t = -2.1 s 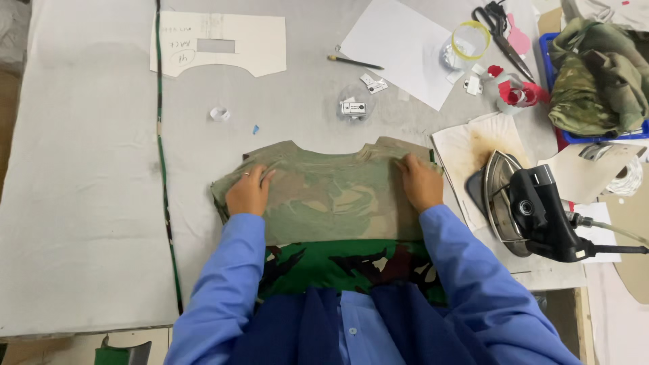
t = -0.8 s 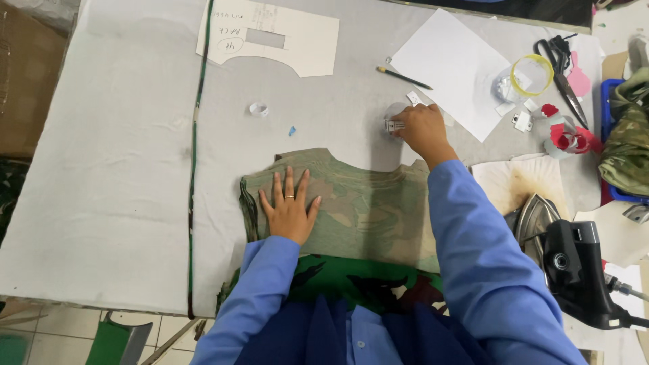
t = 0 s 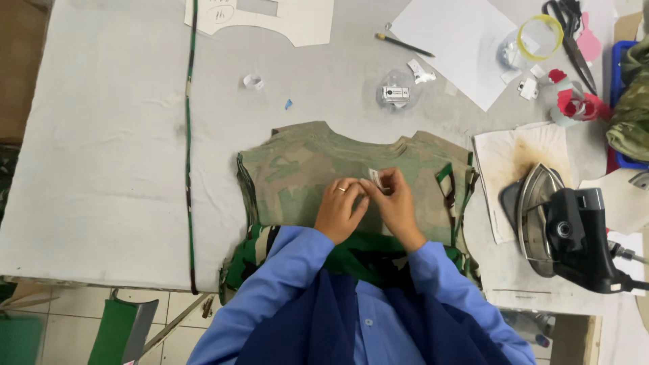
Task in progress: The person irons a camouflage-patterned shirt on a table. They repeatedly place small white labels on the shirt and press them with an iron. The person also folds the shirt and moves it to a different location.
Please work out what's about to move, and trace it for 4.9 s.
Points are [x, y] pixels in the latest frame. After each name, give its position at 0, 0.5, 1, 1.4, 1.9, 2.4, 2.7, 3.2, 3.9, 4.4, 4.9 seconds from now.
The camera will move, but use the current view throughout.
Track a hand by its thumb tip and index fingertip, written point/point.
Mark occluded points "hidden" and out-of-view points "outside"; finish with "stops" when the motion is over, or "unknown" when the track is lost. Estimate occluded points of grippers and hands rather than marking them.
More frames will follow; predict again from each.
black steam iron: [568, 231] [568, 231] [568, 231] [568, 231] [568, 231] [569, 230] [491, 197] [427, 175] [568, 217] stops
small white label: [375, 179] [370, 200] [361, 185] stops
left hand: [369, 206]/[364, 202] [371, 211]/[368, 212] [350, 191]/[328, 165] [345, 198]/[319, 156] [347, 195]/[320, 156] [287, 168]/[274, 152] [271, 161]/[269, 152] [252, 162]/[251, 151] [282, 183]/[262, 163] [357, 270]/[346, 268] [289, 268]/[302, 258]
right hand: [366, 190]/[377, 186] [372, 200]/[373, 194] [369, 192]/[379, 183] [373, 195]/[392, 188] [371, 192]/[392, 187] [582, 203]/[605, 212] [471, 190]/[493, 177] [405, 182]/[420, 159] [379, 267]/[386, 243] [366, 272]/[374, 268] [436, 268]/[426, 253]

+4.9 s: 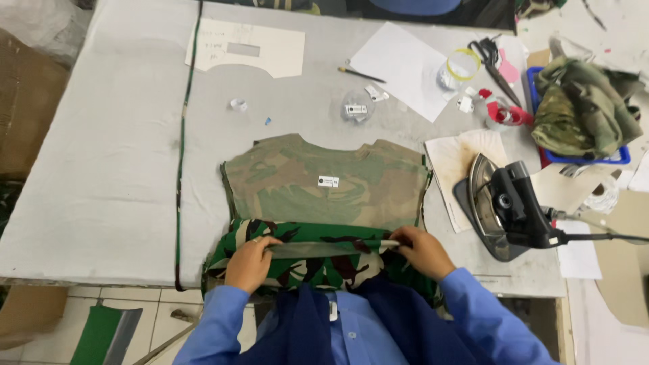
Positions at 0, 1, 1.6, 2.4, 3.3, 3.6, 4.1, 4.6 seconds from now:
black steam iron: [507, 202] [507, 202] [507, 202] [507, 202] [507, 202] [507, 202] [510, 199] [371, 174]
camouflage shirt: [330, 255] [325, 200] stops
small white label: hidden [357, 111] [355, 108] [328, 188] stops
left hand: [268, 259]/[281, 251] [328, 204]/[330, 179] [300, 179]/[288, 157] [314, 190]/[295, 163] [319, 195]/[299, 167] [319, 193]/[298, 167] [284, 181]/[271, 166] [242, 167]/[237, 163]
right hand: [402, 256]/[393, 243] [359, 119]/[359, 110] [359, 121]/[361, 111] [327, 194]/[329, 185] [340, 192]/[357, 187] [339, 192]/[357, 188] [506, 173]/[531, 165] [349, 188]/[356, 165]

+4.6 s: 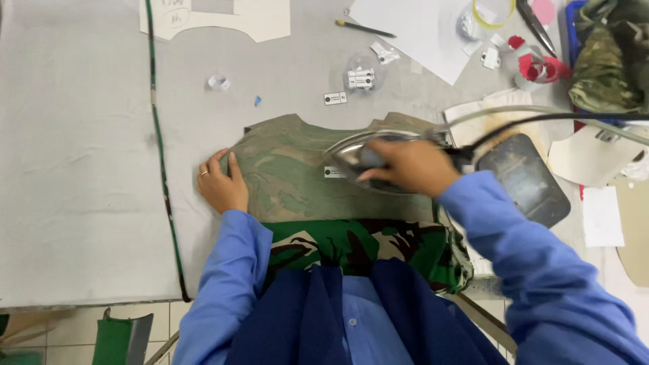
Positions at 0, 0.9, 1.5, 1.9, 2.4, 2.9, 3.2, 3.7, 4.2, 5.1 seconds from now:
black steam iron: [385, 162] [530, 187] [532, 185] [532, 185] [532, 185] [532, 185] [532, 185] [532, 185] [532, 185] [430, 164]
camouflage shirt: hidden hidden [336, 253] [337, 253] [334, 198] [330, 191] stops
small white label: [336, 98] [336, 98] [336, 98] [336, 98] [336, 98] [336, 98] [327, 105] [340, 172] [333, 172] [332, 173]
left hand: [233, 161]/[226, 157] [231, 164]/[228, 161] [331, 242]/[323, 242] [261, 250]/[274, 240] [270, 166]/[257, 164] [305, 183]/[299, 154] [294, 175]/[277, 147] [317, 184]/[286, 156] [321, 182]/[282, 149] [236, 164]/[228, 152]
right hand: [362, 185]/[369, 153] [520, 161]/[568, 130] [335, 264]/[349, 244] [419, 247]/[410, 235] [405, 158]/[417, 158] [386, 155]/[395, 150] [328, 113]/[329, 107] [349, 182]/[367, 173] [342, 180]/[363, 171] [412, 172]/[421, 146]

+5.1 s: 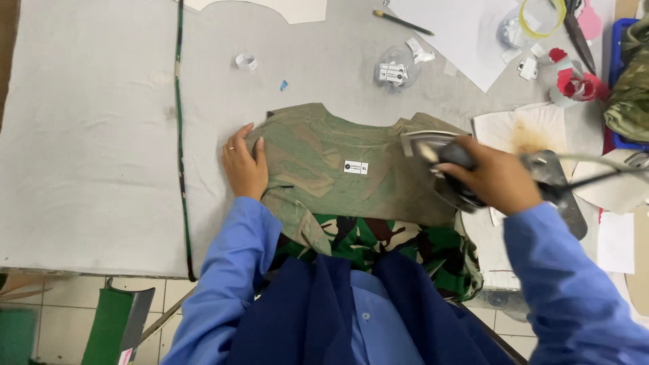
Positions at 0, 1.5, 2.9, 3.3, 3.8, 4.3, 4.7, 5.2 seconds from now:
black steam iron: [461, 170] [553, 207] [553, 207] [553, 207] [553, 207] [553, 207] [553, 207] [552, 200]
camouflage shirt: hidden [347, 234] [353, 187] stops
small white label: hidden hidden hidden [391, 71] [360, 190] [358, 166] stops
left hand: [260, 147]/[253, 133] [319, 231]/[304, 208] [340, 196]/[340, 164] [308, 158]/[286, 132] [357, 199]/[348, 196] [344, 176]/[316, 140] [347, 177]/[317, 138] [290, 147]/[273, 128]
right hand: [442, 177]/[453, 151] [418, 218]/[413, 212] [403, 150]/[411, 142] [396, 80]/[400, 74] [368, 195]/[369, 191] [365, 173]/[387, 167] [365, 174]/[387, 168] [562, 170]/[583, 177]

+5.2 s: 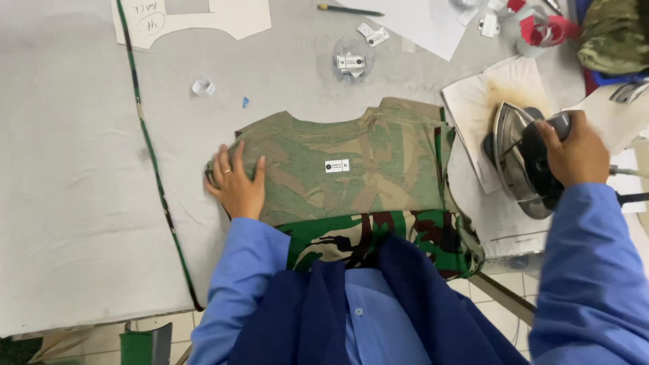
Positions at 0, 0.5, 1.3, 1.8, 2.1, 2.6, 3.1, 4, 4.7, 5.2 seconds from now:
black steam iron: [537, 160] [356, 171] [530, 158] [539, 164] stops
camouflage shirt: hidden hidden hidden [341, 244] [343, 246] [344, 239] [336, 197] [322, 196] stops
left hand: [264, 165]/[244, 150] [243, 157]/[243, 154] [237, 157]/[239, 158] [346, 258]/[333, 252] [350, 273]/[343, 250] [300, 232]/[305, 232] [253, 168]/[251, 166] [257, 164]/[221, 152] [304, 189]/[291, 164] [303, 189]/[290, 164]
right hand: [541, 128]/[565, 130] [329, 191]/[333, 162] [536, 122]/[556, 126] [354, 225]/[361, 223] [353, 249]/[355, 246] [397, 239]/[386, 228] [424, 156]/[424, 142] [383, 102]/[386, 96] [353, 76]/[351, 73] [361, 74]/[354, 74]

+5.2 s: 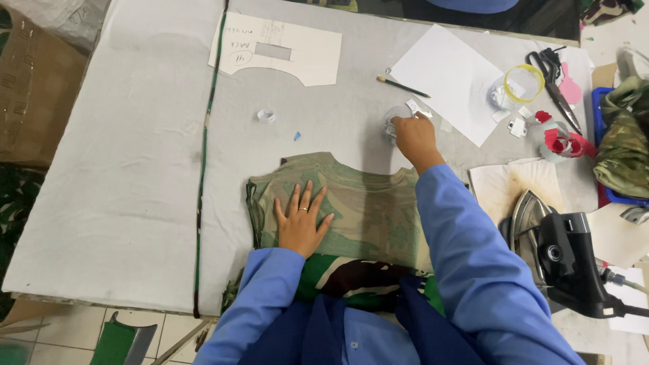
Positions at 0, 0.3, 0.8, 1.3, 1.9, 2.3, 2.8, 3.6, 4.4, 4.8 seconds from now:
small white label: hidden hidden [399, 118] [343, 194] [356, 214] [359, 216] [352, 212] hidden [341, 212] [349, 220]
small white label: hidden hidden hidden hidden hidden hidden [362, 219] [414, 127] hidden hidden
left hand: [333, 221]/[326, 195] [332, 220]/[325, 195] [331, 218]/[327, 197] [346, 208]/[353, 198] [359, 223]/[360, 217] [359, 224]/[360, 218] [356, 223]/[355, 218] [327, 213]/[315, 188] [339, 218]/[343, 219] [349, 231]/[348, 227]
right hand: [405, 135]/[399, 133] [398, 129]/[396, 127] [401, 125]/[402, 121] [351, 214]/[347, 203] [360, 230]/[358, 215] [365, 226]/[360, 218] [367, 225]/[371, 216] [412, 135]/[412, 132] [469, 199]/[488, 187] [447, 199]/[457, 187]

